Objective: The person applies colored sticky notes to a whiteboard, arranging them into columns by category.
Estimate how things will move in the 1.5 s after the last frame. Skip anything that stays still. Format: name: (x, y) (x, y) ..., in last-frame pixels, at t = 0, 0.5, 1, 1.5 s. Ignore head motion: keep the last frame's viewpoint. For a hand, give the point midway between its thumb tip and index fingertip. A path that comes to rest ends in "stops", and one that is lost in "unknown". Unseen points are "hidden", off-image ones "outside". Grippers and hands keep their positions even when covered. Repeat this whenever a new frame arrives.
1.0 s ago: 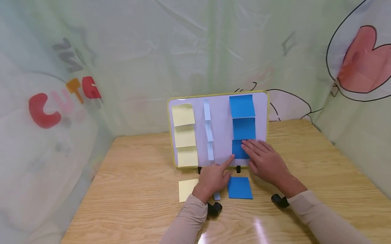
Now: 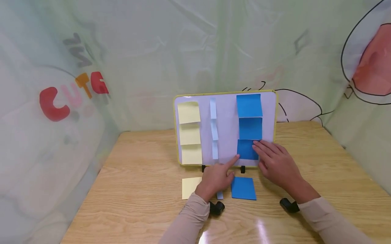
right hand: (264, 154) (252, 154) (254, 152) (265, 152)

